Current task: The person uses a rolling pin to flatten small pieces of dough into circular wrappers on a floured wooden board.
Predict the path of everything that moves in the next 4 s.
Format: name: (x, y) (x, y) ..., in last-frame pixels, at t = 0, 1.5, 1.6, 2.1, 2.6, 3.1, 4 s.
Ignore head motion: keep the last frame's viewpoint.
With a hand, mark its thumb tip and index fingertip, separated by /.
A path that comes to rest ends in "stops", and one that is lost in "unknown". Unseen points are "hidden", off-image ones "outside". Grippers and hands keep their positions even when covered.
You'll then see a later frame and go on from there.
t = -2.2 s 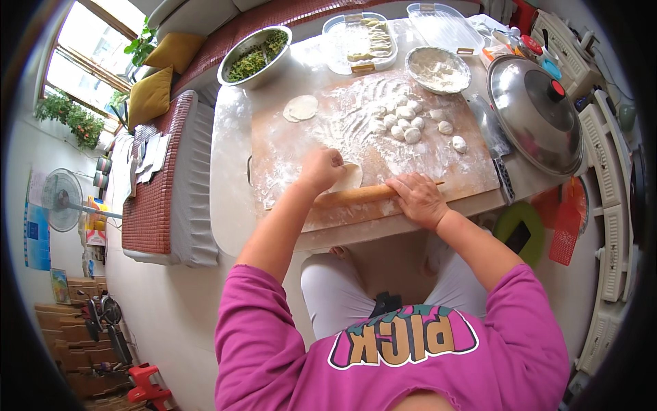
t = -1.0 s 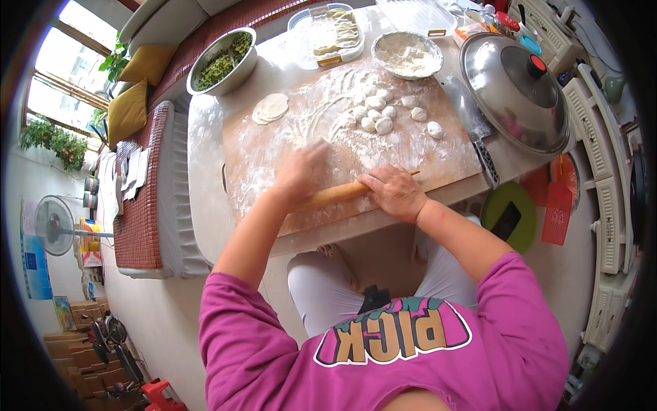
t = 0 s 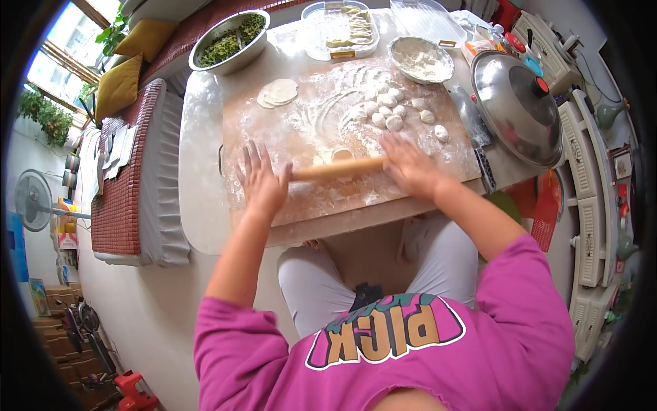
small dough piece: (342, 156) (344, 171) (344, 171) (342, 162) (346, 159) (341, 176) (333, 159)
left hand: (285, 160)/(255, 142) (284, 181)/(257, 161) (285, 187)/(259, 165) (292, 192)/(264, 168) (298, 160)/(284, 139) (293, 196)/(269, 165) (325, 154)/(323, 156)
right hand: (382, 159)/(378, 133) (384, 169)/(383, 138) (386, 173)/(385, 141) (383, 177)/(379, 152) (398, 181)/(394, 164) (384, 183)/(383, 149) (384, 175)/(376, 160)

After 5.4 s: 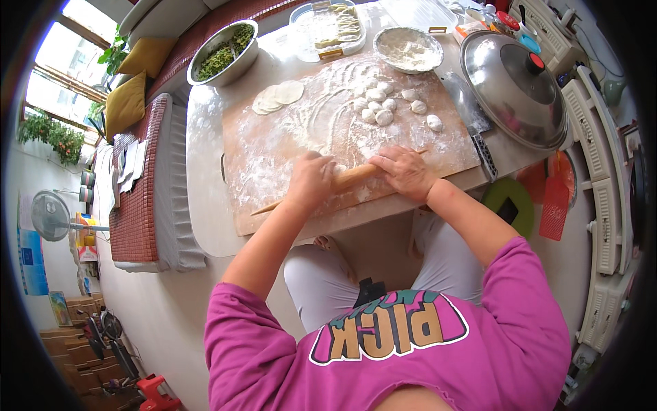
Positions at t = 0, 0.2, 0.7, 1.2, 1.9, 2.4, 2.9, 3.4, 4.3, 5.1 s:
wooden rolling pin: (344, 179) (341, 179) (327, 165) (336, 171) (338, 178) (320, 158) (337, 182) (342, 180) (339, 191) (344, 202)
small dough piece: (338, 169) (342, 168) (341, 169) (343, 160) (339, 167) (333, 158) (337, 168) (340, 166) (332, 178) (323, 143)
left hand: (330, 166)/(330, 154) (295, 172)/(278, 153) (281, 156)/(251, 143) (290, 171)/(265, 152) (302, 193)/(271, 169) (280, 153)/(252, 140) (292, 186)/(265, 164) (336, 167)/(337, 150) (334, 180)/(337, 177) (326, 154)/(324, 153)
right hand: (383, 177)/(373, 161) (393, 179)/(384, 156) (373, 143)/(371, 116) (384, 164)/(375, 134) (378, 162)/(369, 142) (367, 141)/(362, 112) (383, 179)/(379, 147) (378, 182)/(366, 167) (377, 179)/(357, 172) (387, 190)/(369, 182)

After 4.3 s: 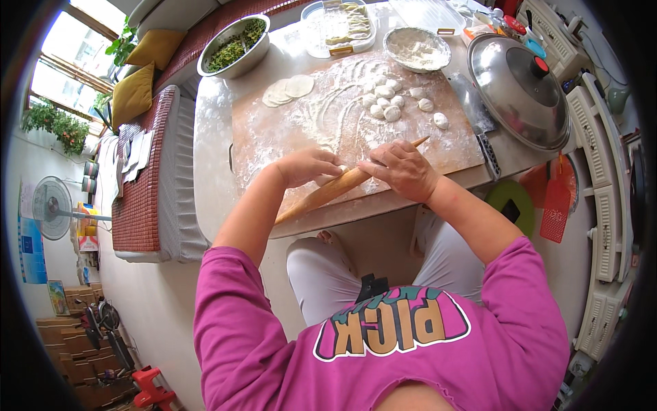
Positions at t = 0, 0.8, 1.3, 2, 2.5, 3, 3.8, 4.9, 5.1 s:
wooden rolling pin: (344, 183) (349, 194) (338, 193) (326, 169) (338, 178) (338, 177) (349, 174) (336, 167) (325, 148)
small dough piece: (337, 172) (329, 137) (325, 165) (327, 154) (324, 160) (324, 95) (308, 83) stops
small dough piece: (370, 100) (370, 100) (370, 100) (370, 100) (370, 100) (370, 100) hidden (339, 150) (337, 161)
left hand: (340, 173)/(342, 170) (332, 148)/(330, 147) (286, 157)/(285, 155) (280, 166)/(262, 149) (319, 153)/(317, 147) (318, 84)/(314, 83) (342, 151)/(351, 142) (300, 177)/(272, 158) (287, 148)/(257, 137)
right hand: (382, 173)/(363, 165) (392, 183)/(374, 175) (388, 183)/(378, 171) (366, 163)/(361, 136) (380, 176)/(371, 158) (380, 179)/(376, 160) (380, 177)/(375, 159) (382, 164)/(377, 134) (367, 131)/(366, 104)

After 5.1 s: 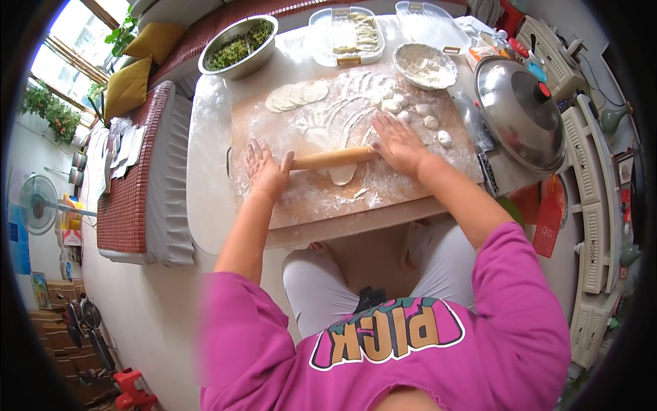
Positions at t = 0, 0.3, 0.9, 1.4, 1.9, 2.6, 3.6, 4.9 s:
wooden rolling pin: (331, 158) (331, 156) (341, 183) (330, 162) (341, 192) (347, 190) (353, 182) (339, 171)
small dough piece: (342, 173) (343, 171) (348, 175) (340, 162) (340, 191) (335, 174) (328, 86) (328, 86)
left hand: (292, 155)/(260, 141) (290, 156)/(262, 141) (297, 199)/(274, 170) (286, 168)/(261, 149) (311, 211)/(289, 175) (326, 168)/(327, 167) (332, 98)/(325, 86) (298, 167)/(274, 147)
right hand: (375, 144)/(375, 117) (373, 144)/(370, 118) (393, 183)/(390, 153) (376, 151)/(379, 123) (384, 196)/(378, 177) (380, 192)/(372, 176) (393, 188)/(387, 170) (384, 166)/(378, 141)

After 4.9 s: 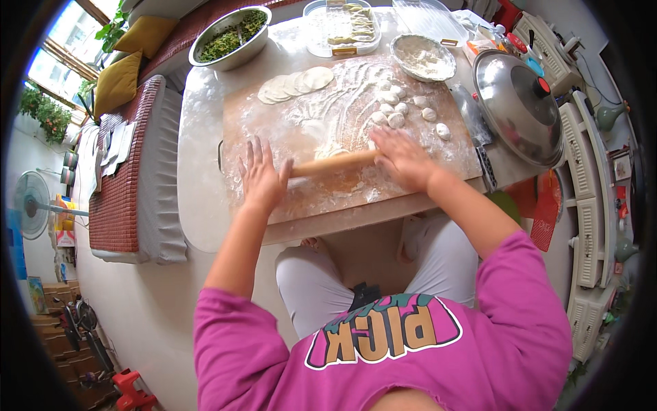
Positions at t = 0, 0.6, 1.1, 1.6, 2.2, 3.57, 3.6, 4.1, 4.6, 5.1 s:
wooden rolling pin: (332, 163) (322, 147) (331, 158) (338, 167) (333, 123) (344, 175) (345, 173) (343, 182) (340, 176) (351, 179)
small dough piece: (337, 153) (337, 158) (334, 153) (344, 163) (340, 154) (340, 154) (340, 154) (349, 162) (335, 99) (328, 75)
left hand: (288, 160)/(264, 140) (278, 135)/(248, 120) (283, 150)/(256, 129) (287, 170)/(264, 146) (350, 205)/(345, 171) (305, 174)/(283, 151) (308, 170)/(288, 148) (342, 151)/(338, 148) (333, 96)/(325, 89) (369, 126)/(374, 108)
right hand: (377, 157)/(371, 132) (366, 133)/(367, 106) (382, 153)/(379, 125) (386, 170)/(384, 134) (383, 147)/(384, 135) (388, 184)/(383, 159) (390, 184)/(384, 160) (389, 185)/(382, 171) stops

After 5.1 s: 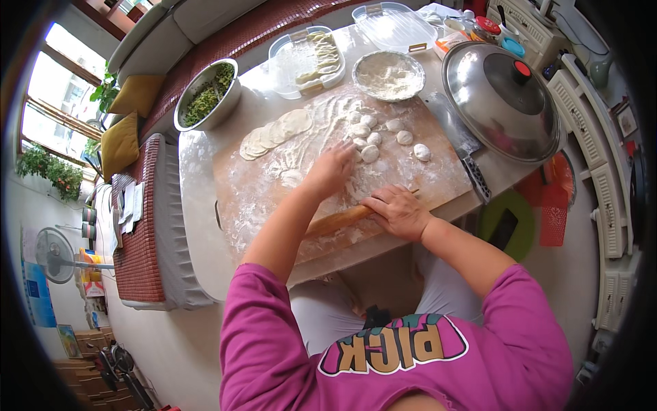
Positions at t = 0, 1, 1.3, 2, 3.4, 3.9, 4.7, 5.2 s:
wooden rolling pin: (337, 220) (315, 208) (313, 217) (303, 179) (318, 224) (327, 226) (333, 223) (349, 215)
small dough piece: (351, 154) (324, 195) (315, 209) (314, 202) (316, 224) (319, 218) (303, 119) (303, 116)
left hand: (348, 161)/(350, 141) (277, 222)/(251, 206) (278, 233)/(252, 215) (327, 245)/(317, 217) (285, 239)/(262, 218) (312, 218)/(313, 213) (287, 115)/(290, 116) (374, 178)/(377, 152)
right hand: (375, 215)/(366, 203) (348, 178)/(343, 154) (359, 205)/(352, 176) (351, 187)/(350, 177) (355, 219)/(348, 201) (359, 217)/(354, 203) (378, 217)/(371, 198) (376, 214)/(368, 197)

